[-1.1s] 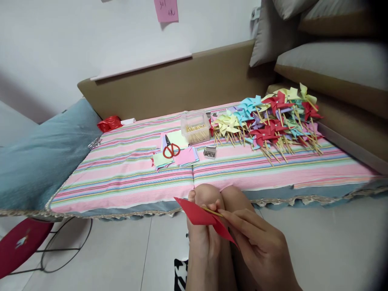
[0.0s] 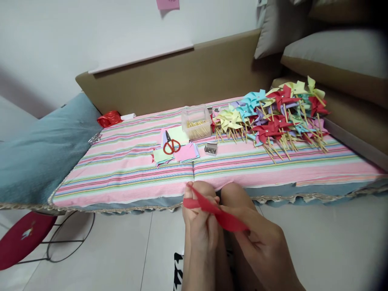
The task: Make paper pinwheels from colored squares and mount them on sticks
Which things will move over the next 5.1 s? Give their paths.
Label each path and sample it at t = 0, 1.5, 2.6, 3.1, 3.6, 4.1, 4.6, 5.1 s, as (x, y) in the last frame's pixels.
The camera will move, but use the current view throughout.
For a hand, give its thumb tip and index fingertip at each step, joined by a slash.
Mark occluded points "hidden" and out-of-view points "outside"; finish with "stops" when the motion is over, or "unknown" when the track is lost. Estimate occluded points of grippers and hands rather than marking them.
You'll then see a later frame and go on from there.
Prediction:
red paper pinwheel on a stick: (213, 211) (230, 100) (227, 106) (227, 106) (226, 105) (226, 93) (213, 112) (214, 116)
left hand: (205, 199)/(190, 183) (201, 159)/(197, 160) (181, 165)/(177, 165) (189, 157)/(185, 156) (177, 159)/(177, 157) (172, 159)/(172, 158) stops
right hand: (230, 221)/(219, 209) (242, 122)/(243, 128) (235, 198)/(228, 196) (244, 140)/(247, 134) (242, 120)/(242, 126) (240, 116)/(239, 124) (222, 132)/(225, 140) (218, 136)/(217, 144)

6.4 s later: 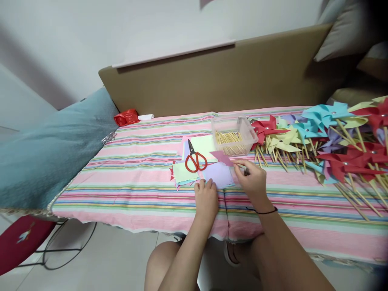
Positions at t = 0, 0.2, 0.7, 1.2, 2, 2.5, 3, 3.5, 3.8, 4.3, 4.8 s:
pink paper square: (222, 158) (229, 161) (221, 183) (214, 181) (219, 180) (218, 179) (220, 180) (223, 194) stops
left hand: (212, 192)/(218, 188) (213, 190)/(219, 186) (210, 173)/(219, 172) (214, 177)/(212, 175) (219, 177)/(219, 176) (218, 178)/(214, 174) (221, 178)/(217, 175) (220, 182)/(219, 178) (222, 184)/(223, 185) (223, 189)/(221, 187) (222, 186)/(218, 184)
right hand: (236, 165)/(232, 165) (242, 169)/(237, 170) (238, 180)/(235, 188) (229, 190)/(223, 185) (223, 180)/(227, 180) (225, 177)/(231, 166) (226, 179)/(234, 162) (225, 192)/(226, 171) (226, 189)/(229, 171) (225, 193)/(227, 172) (223, 190)/(227, 170)

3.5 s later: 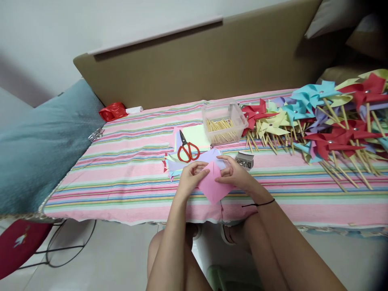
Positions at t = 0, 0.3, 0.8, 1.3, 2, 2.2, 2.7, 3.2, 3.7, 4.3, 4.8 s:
pink paper square: (215, 181) (217, 183) (215, 185) (215, 183) (217, 185) (214, 179) (215, 172) (215, 174) (216, 175) (214, 173) (204, 164)
left hand: (211, 170)/(209, 166) (212, 172)/(213, 173) (214, 177)/(211, 175) (213, 174)/(209, 173) (216, 184)/(209, 172) (214, 176)/(203, 169) (215, 169)/(201, 166) (214, 170)/(198, 163) (215, 171)/(200, 163) (213, 169)/(196, 162) (201, 163)/(187, 160)
right hand: (216, 179)/(217, 159) (217, 176)/(220, 159) (216, 180)/(218, 160) (214, 178)/(218, 158) (216, 182)/(217, 159) (216, 172)/(222, 153) (216, 168)/(226, 149) (216, 172)/(223, 154) (215, 169)/(225, 151) (215, 170)/(224, 151) (227, 161)/(228, 151)

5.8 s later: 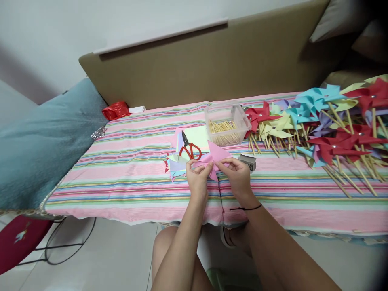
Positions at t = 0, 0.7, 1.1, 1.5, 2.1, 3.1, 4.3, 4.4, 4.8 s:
pink paper square: (215, 160) (216, 160) (216, 168) (219, 178) (221, 166) (204, 162) (213, 162) (214, 163) (215, 170)
left hand: (212, 162)/(197, 162) (213, 162)/(197, 161) (214, 168)/(196, 162) (218, 180)/(203, 167) (218, 164)/(203, 160) (202, 160)/(186, 162) (211, 162)/(194, 162) (211, 162)/(195, 160) (215, 170)/(199, 161)
right hand: (216, 163)/(219, 163) (216, 163)/(218, 163) (225, 163)/(230, 149) (218, 179)/(221, 157) (223, 164)/(234, 151) (213, 172)/(211, 170) (215, 162)/(231, 149) (216, 162)/(231, 148) (215, 172)/(224, 150)

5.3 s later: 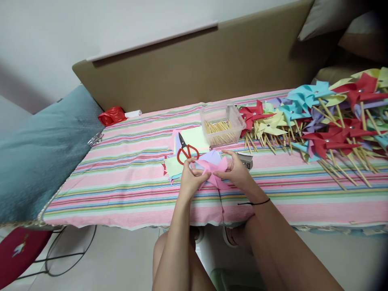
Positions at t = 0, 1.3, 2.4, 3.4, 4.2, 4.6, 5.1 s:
pink paper square: (213, 171) (207, 167) (206, 165) (208, 165) (208, 164) stops
small metal thumbtack: hidden hidden (236, 157) (210, 166) (211, 166) (210, 166) hidden
left hand: (212, 171)/(197, 161) (206, 167)/(189, 162) (204, 166)/(187, 161) (207, 165)/(191, 162) (208, 165)/(192, 161) (209, 165)/(192, 161) (211, 167)/(194, 161)
right hand: (214, 173)/(221, 151) (244, 161)/(242, 164) (237, 155)/(240, 157) (212, 165)/(213, 165) (212, 166)/(212, 167) (211, 167)/(212, 168) (214, 168)/(219, 152)

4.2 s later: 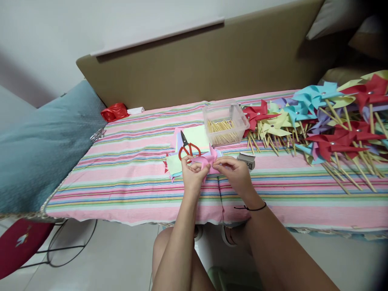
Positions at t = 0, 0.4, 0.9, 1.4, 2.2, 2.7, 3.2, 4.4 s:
pink paper square: (210, 162) (210, 163) (213, 163) (217, 167) (217, 164) (212, 163) (206, 157) outside
left hand: (210, 164)/(194, 159) (211, 164)/(194, 159) (213, 166)/(196, 159) (214, 167)/(198, 158) (217, 167)/(201, 158) (209, 162)/(195, 157) (204, 154)/(190, 152) outside/(263, 255)
right hand: (214, 165)/(214, 166) (213, 166)/(214, 167) (216, 166)/(222, 151) (217, 167)/(226, 148) (218, 167)/(228, 150) (228, 122)/(227, 120) (215, 127)/(217, 126) unknown

